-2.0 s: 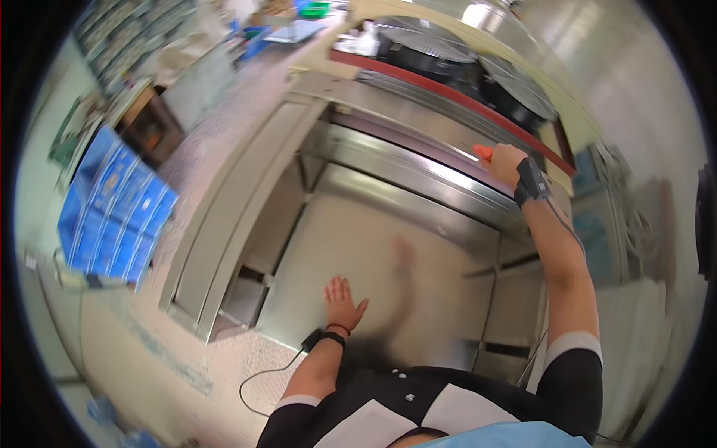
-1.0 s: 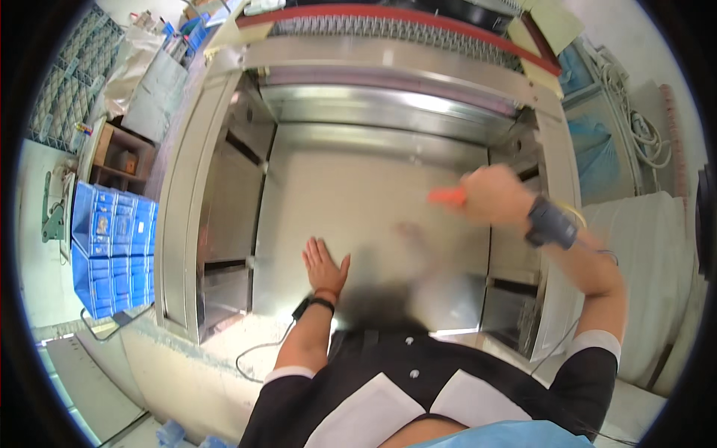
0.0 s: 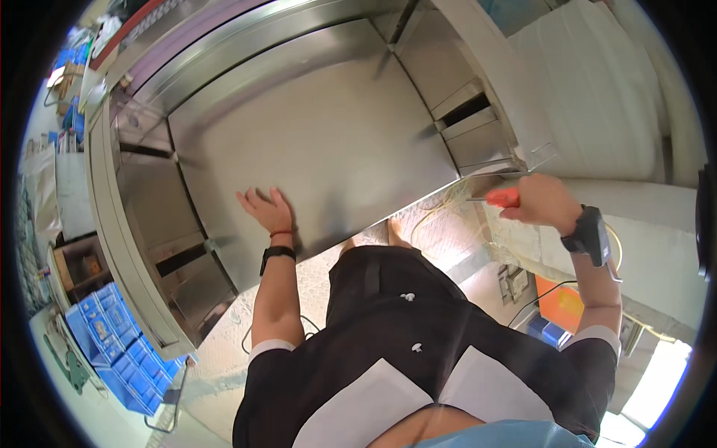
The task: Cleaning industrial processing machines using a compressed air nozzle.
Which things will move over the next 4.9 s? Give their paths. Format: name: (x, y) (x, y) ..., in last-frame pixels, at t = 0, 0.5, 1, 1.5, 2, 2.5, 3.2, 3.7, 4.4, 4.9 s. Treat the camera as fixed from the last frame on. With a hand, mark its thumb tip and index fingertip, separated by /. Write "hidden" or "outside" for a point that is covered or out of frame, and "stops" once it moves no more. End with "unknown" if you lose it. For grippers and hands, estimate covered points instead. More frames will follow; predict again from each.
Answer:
orange air blow gun: (503, 198) (675, 168) (641, 87) (612, 59) outside outside outside hidden hidden hidden
yellow air hose: (431, 218) (431, 218) (579, 215) (583, 126) (507, 118) (520, 42) outside hidden hidden hidden
left hand: (275, 192)/(253, 190) (383, 162)/(362, 144) (516, 137)/(503, 109) (513, 130)/(499, 97) (509, 150)/(494, 117) (513, 143)/(482, 127) (456, 27)/(416, 4) (479, 83)/(459, 94) (476, 103)/(459, 116) (478, 112)/(468, 133)
right hand: (513, 223)/(527, 208) (671, 174)/(674, 186) (637, 92)/(641, 103) (607, 32)/(606, 31) outside outside outside unknown

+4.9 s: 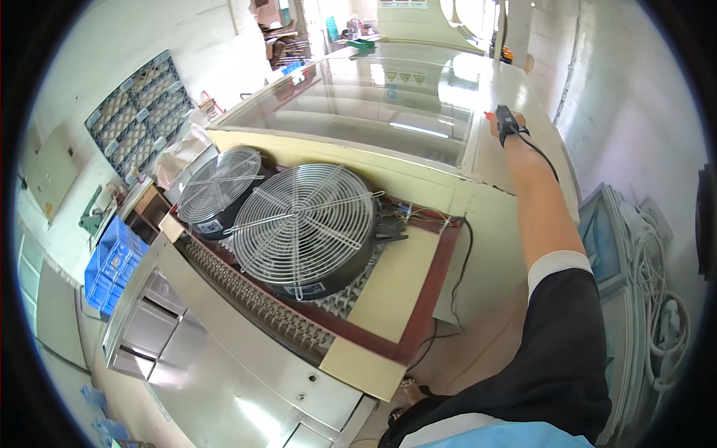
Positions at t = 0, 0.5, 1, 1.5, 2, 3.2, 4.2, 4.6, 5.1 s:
orange air blow gun: (490, 116) (553, 137) (474, 119) (457, 159) (599, 205) (602, 360) (524, 351) (248, 414) (236, 435)
left hand: outside outside outside outside outside (502, 428)/(503, 406) outside outside outside
right hand: (499, 120)/(501, 121) (571, 141)/(572, 139) (478, 138)/(491, 138) (459, 176)/(477, 175) (593, 215)/(601, 221) (598, 363)/(599, 358) (522, 367)/(524, 353) (270, 418)/(273, 403) (249, 433)/(247, 422)

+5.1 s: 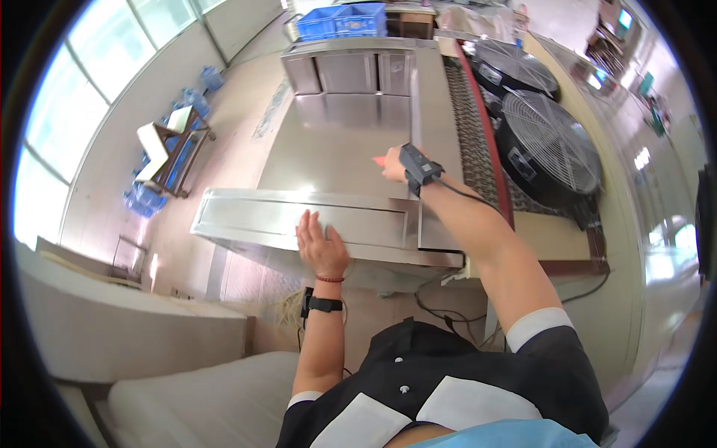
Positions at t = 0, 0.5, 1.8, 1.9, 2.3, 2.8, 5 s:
orange air blow gun: (380, 161) (500, 313) (604, 417) (607, 417) (608, 419) (622, 416) hidden
yellow air hose: (291, 307) (466, 356) (585, 438) (587, 439) (597, 433) hidden hidden
left hand: (331, 229)/(318, 214) (342, 226)/(325, 214) (612, 391)/(619, 388) (623, 386)/(629, 383) (646, 364)/(650, 361) (659, 334)/(660, 331) (662, 345)/(659, 347)
right hand: (392, 170)/(399, 166) (494, 331)/(502, 326) (605, 414)/(602, 415) (608, 414)/(604, 416) (608, 416)/(602, 420) (623, 412)/(620, 414) (672, 360)/(670, 362)

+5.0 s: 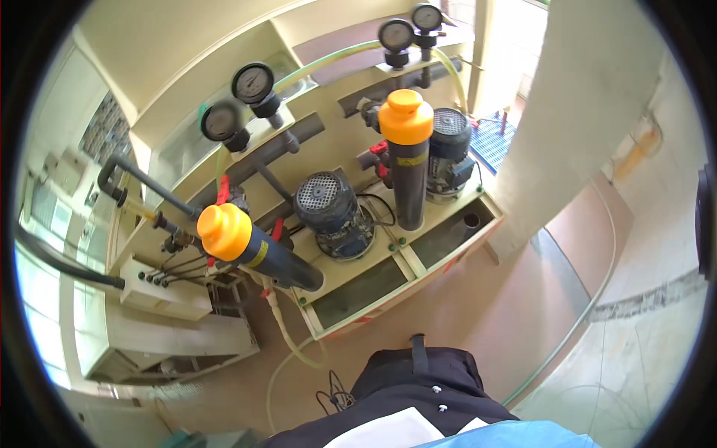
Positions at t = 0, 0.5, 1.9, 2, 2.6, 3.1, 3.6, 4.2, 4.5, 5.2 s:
orange air blow gun: hidden (338, 375) (664, 260) (664, 258) (661, 208) (628, 149) (570, 63) (468, 1) outside (383, 21)
yellow air hose: hidden hidden (604, 244) (604, 242) (619, 193) (590, 155) (558, 100) (490, 49) (469, 51) (459, 61)
left hand: (324, 401)/(324, 403) (347, 394)/(339, 400) (552, 293)/(545, 305) (562, 285)/(555, 297) (597, 224)/(593, 229) (584, 186)/(585, 194) (572, 154)/(577, 159) unknown
right hand: (495, 398)/(490, 403) (545, 312)/(542, 315) (658, 264)/(657, 258) (659, 261)/(658, 255) (659, 208)/(656, 206) (627, 148)/(624, 147) (571, 67)/(566, 65) (471, 8)/(468, 8) (421, 4)/(419, 5) (390, 26)/(391, 27)

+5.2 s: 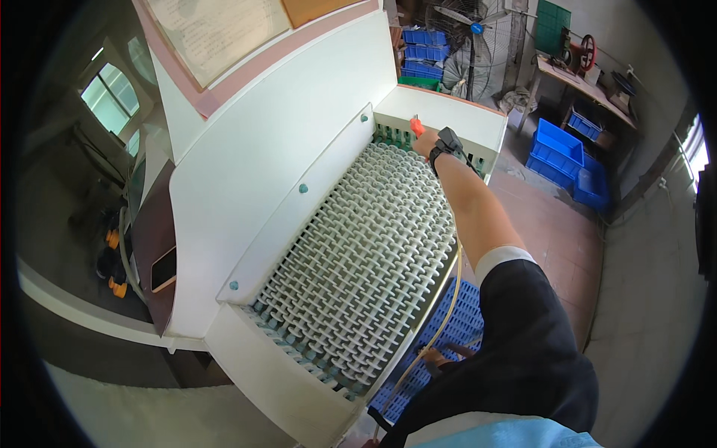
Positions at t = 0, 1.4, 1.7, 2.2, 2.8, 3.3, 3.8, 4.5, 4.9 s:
orange air blow gun: (418, 128) (168, 129) (163, 135) (174, 194) (178, 246) (192, 303) (180, 285) (139, 230) (128, 236)
yellow air hose: (455, 297) (380, 286) (342, 311) (386, 330) (379, 351) (389, 351) (382, 360) (305, 357) (301, 344)
right hand: (419, 145)/(426, 147) (178, 160)/(196, 153) (171, 155)/(181, 160) (175, 219)/(199, 209) (181, 268)/(198, 260) (194, 319)/(213, 315) (181, 305)/(198, 302) (142, 252)/(148, 252) (135, 260)/(141, 260)

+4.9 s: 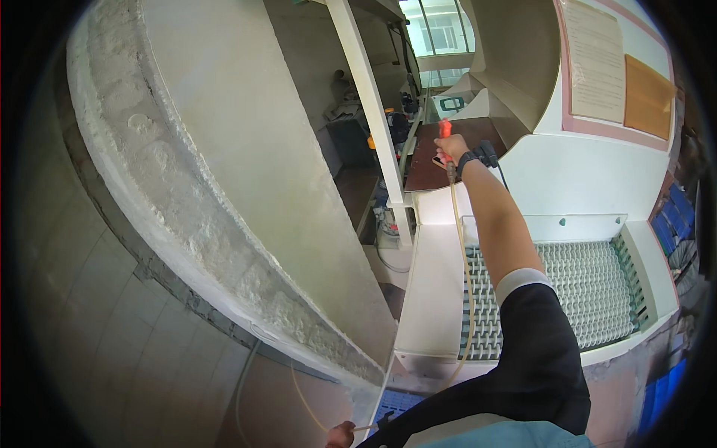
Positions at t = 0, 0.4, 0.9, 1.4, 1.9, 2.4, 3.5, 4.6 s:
orange air blow gun: (445, 130) (428, 154) (537, 234) (465, 264) (463, 344) (460, 435) (675, 126) outside
yellow air hose: (469, 297) (480, 318) (496, 434) outside outside outside outside outside
left hand: (352, 430)/(354, 429) (351, 430)/(351, 428) (337, 432)/(336, 432) outside outside outside outside outside
right hand: (435, 145)/(438, 149) (416, 170)/(422, 173) (526, 244)/(520, 247) (458, 278)/(463, 286) (455, 360)/(462, 365) outside/(472, 442) (672, 170)/(671, 177) outside

